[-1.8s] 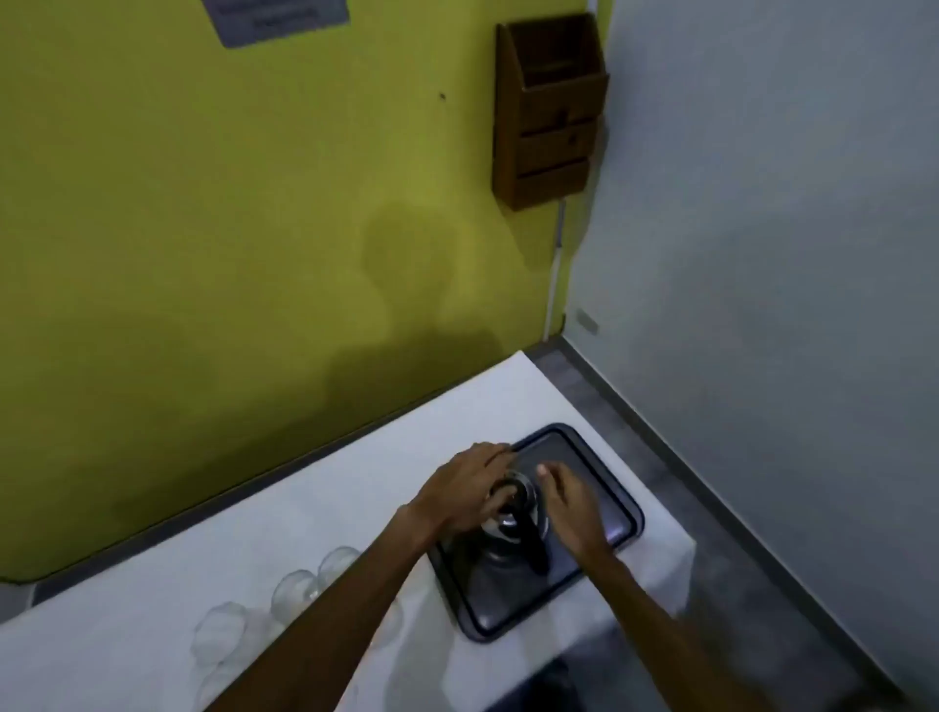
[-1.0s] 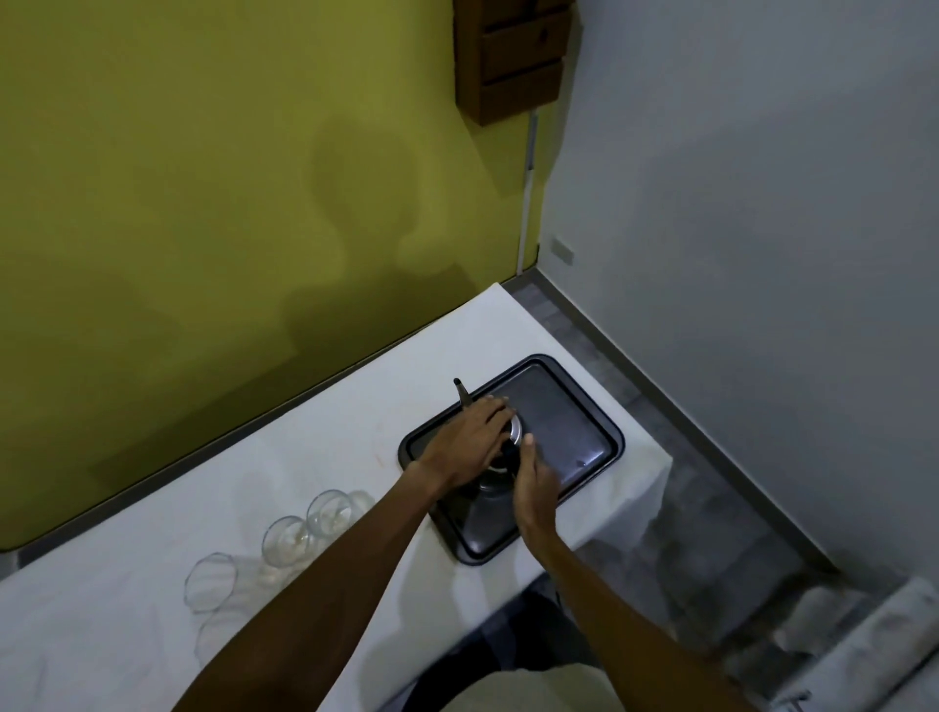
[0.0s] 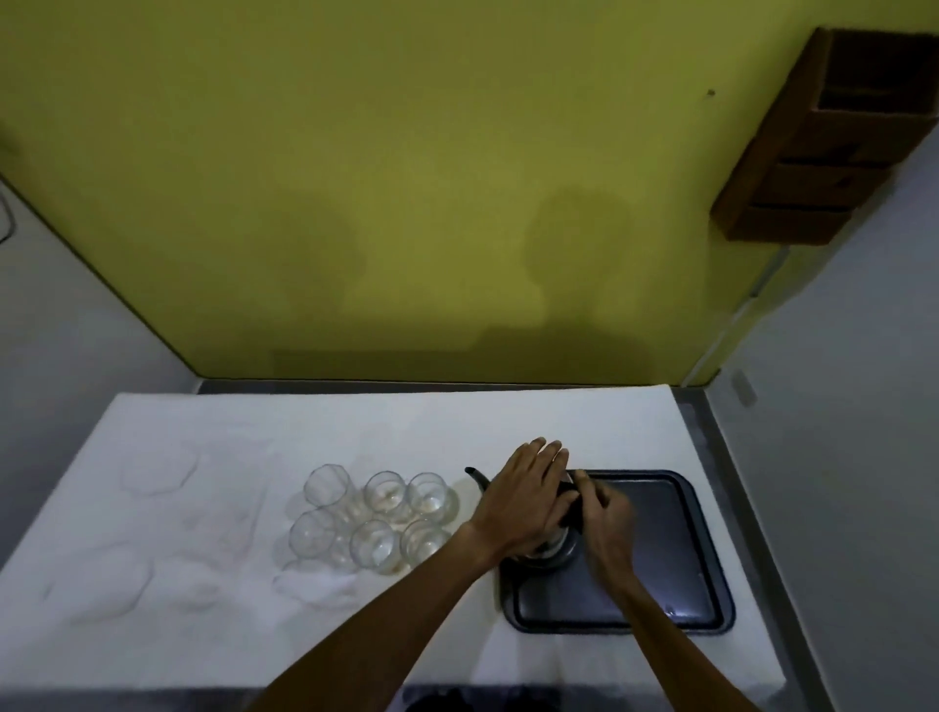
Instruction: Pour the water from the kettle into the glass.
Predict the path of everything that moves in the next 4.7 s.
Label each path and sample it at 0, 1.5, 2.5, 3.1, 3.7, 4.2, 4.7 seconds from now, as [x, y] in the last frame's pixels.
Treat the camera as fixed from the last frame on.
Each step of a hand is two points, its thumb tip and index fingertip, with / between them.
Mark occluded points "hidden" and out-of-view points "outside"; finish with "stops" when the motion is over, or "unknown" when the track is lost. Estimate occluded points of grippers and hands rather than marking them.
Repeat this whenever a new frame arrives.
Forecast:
steel kettle with black handle: [546, 526] [527, 518] [525, 519] [527, 519] [529, 520] [528, 518] [516, 506]
left hand: [570, 488]/[560, 450] [534, 470]/[532, 448] [528, 471]/[530, 455] [533, 470]/[524, 444] [536, 471]/[518, 437] [530, 465]/[522, 443] [520, 452]/[520, 444]
right hand: [582, 472]/[568, 499] [548, 453]/[571, 490] [547, 454]/[565, 494] [546, 452]/[567, 495] [547, 452]/[567, 493] [565, 449]/[554, 488] [557, 450]/[553, 485]

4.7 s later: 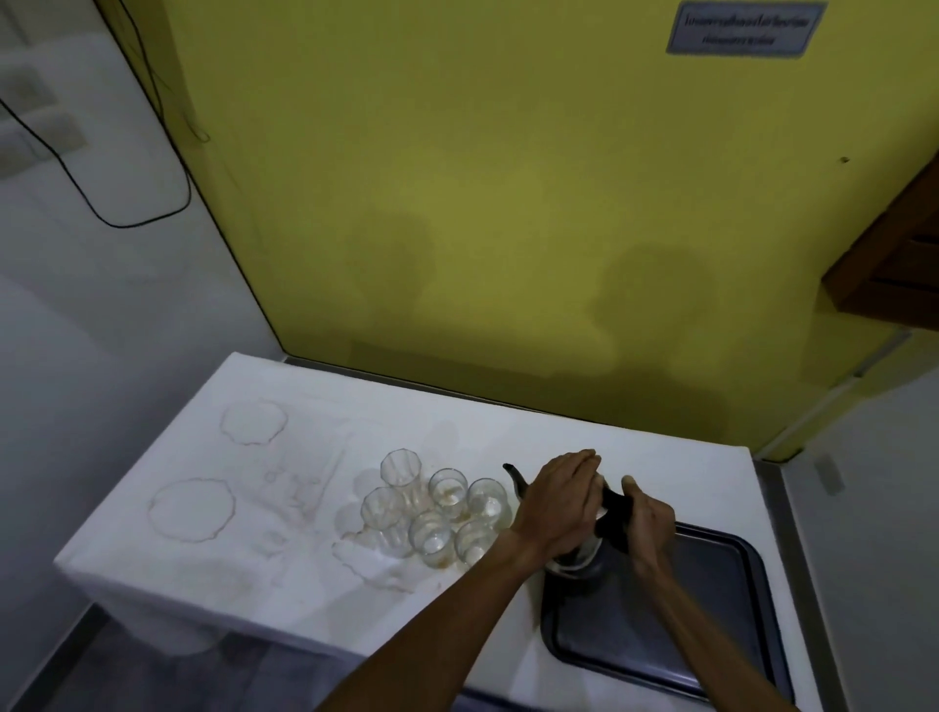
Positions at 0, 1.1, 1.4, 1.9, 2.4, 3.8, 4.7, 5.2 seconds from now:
steel kettle with black handle: [577, 527] [586, 566] [582, 573] [589, 586] [592, 585] [574, 584] [540, 567] [542, 574]
left hand: [592, 474]/[590, 468] [575, 526]/[561, 491] [576, 561]/[557, 510] [579, 578]/[568, 528] [581, 576]/[569, 525] [591, 579]/[588, 526] [530, 553]/[509, 499] [530, 556]/[511, 503]
right hand: [625, 482]/[618, 515] [611, 495]/[610, 545] [609, 499]/[608, 543] [618, 512]/[621, 563] [620, 510]/[621, 560] [620, 530]/[604, 562] [560, 490]/[565, 537] [562, 494]/[569, 548]

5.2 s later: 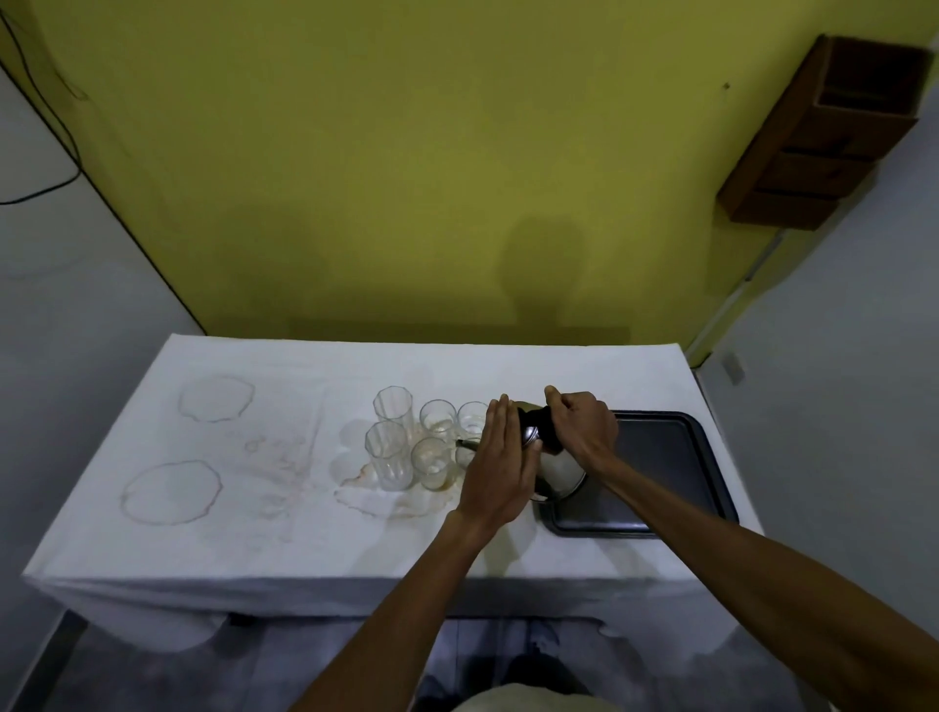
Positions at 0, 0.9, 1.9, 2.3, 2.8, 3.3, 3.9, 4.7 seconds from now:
steel kettle with black handle: [546, 452] [548, 455] [544, 452] [540, 451] [536, 443] [539, 416] [540, 408] [538, 406]
left hand: [536, 437]/[509, 401] [539, 440]/[512, 402] [537, 432]/[512, 396] [530, 431]/[508, 395] [550, 420]/[526, 387] [541, 392]/[521, 364] [534, 375]/[513, 358] [532, 376]/[508, 357]
right hand: [550, 387]/[564, 429] [555, 389]/[566, 429] [555, 386]/[562, 429] [549, 385]/[558, 428] [562, 381]/[565, 422] [563, 354]/[558, 390] [558, 345]/[554, 377] [552, 346]/[550, 377]

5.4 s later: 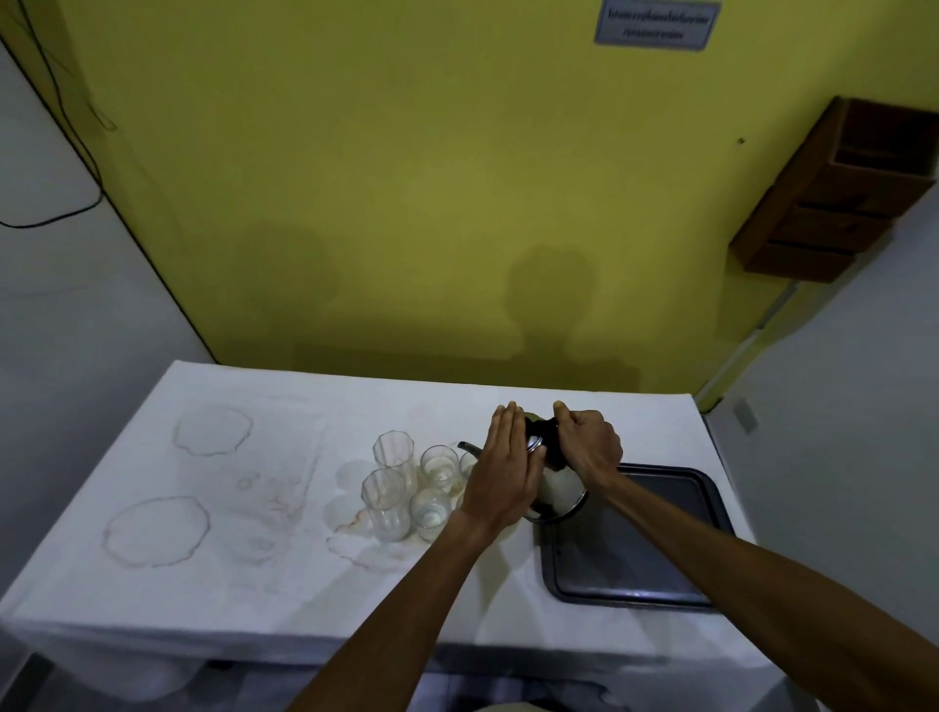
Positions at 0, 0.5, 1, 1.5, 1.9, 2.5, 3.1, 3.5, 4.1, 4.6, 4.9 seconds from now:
steel kettle with black handle: [547, 468] [550, 467] [553, 468] [552, 467] [553, 467] [551, 468] [548, 468] [544, 472] [519, 457] [492, 468] [489, 472]
left hand: [542, 441]/[518, 412] [541, 441]/[517, 411] [543, 443]/[518, 415] [547, 442]/[519, 411] [548, 442]/[520, 409] [547, 445]/[520, 412] [542, 444]/[514, 410] [552, 449]/[531, 415] [529, 433]/[495, 396] [488, 452]/[448, 417] [479, 458]/[440, 420]
right hand: [560, 403]/[560, 435] [558, 401]/[559, 435] [560, 401]/[563, 435] [563, 401]/[564, 434] [561, 401]/[563, 434] [560, 402]/[562, 433] [556, 402]/[558, 430] [568, 411]/[562, 443] [533, 383]/[541, 424] [488, 389]/[506, 431] [481, 392]/[500, 432]

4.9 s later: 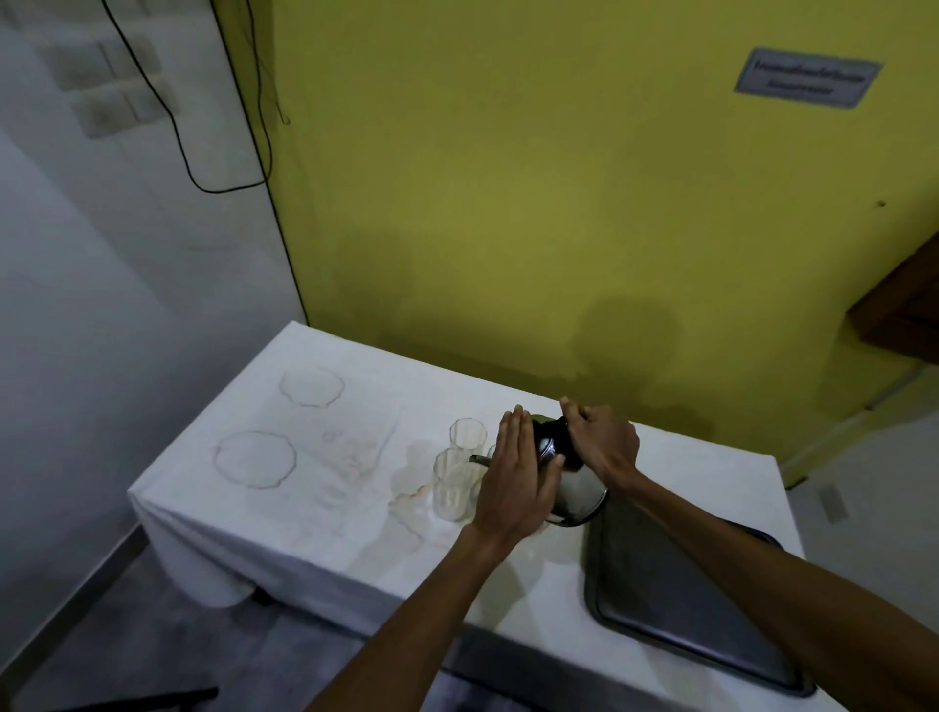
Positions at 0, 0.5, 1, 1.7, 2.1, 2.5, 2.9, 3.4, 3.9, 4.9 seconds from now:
steel kettle with black handle: [560, 470] [569, 470] [572, 463] [569, 462] [575, 462] [583, 462] stops
left hand: [558, 451]/[524, 412] [559, 453]/[529, 411] [563, 442]/[528, 404] [554, 443]/[524, 401] [562, 445]/[531, 403] [570, 442]/[539, 399] [573, 437]/[541, 394] stops
right hand: [566, 395]/[576, 437] [572, 395]/[585, 440] [572, 389]/[587, 433] [567, 385]/[581, 429] [575, 386]/[587, 429] [584, 382]/[598, 425] [584, 376]/[603, 417] [579, 374]/[596, 413] stops

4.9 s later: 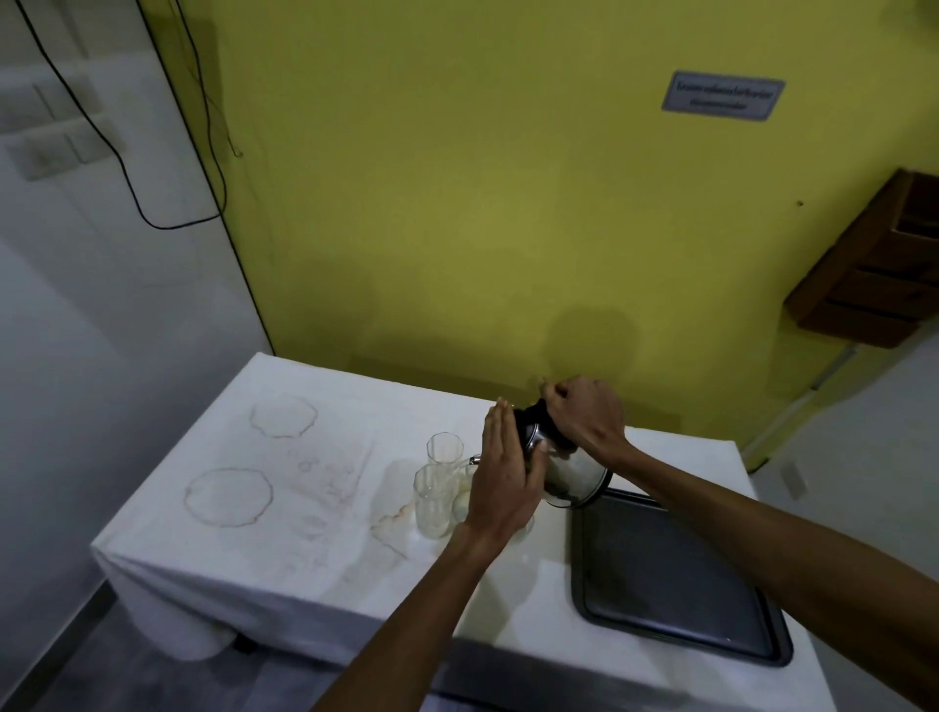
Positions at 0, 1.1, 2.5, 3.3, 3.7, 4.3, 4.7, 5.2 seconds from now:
steel kettle with black handle: [559, 457] [537, 437] [547, 412] [546, 409] [546, 409] [545, 415] stops
left hand: [541, 438]/[506, 401] [521, 408]/[494, 385] [526, 397]/[490, 377] [532, 394]/[487, 374] [532, 392]/[488, 373] [528, 398]/[487, 377] stops
right hand: [543, 378]/[560, 416] [538, 363]/[550, 404] [522, 348]/[545, 381] stops

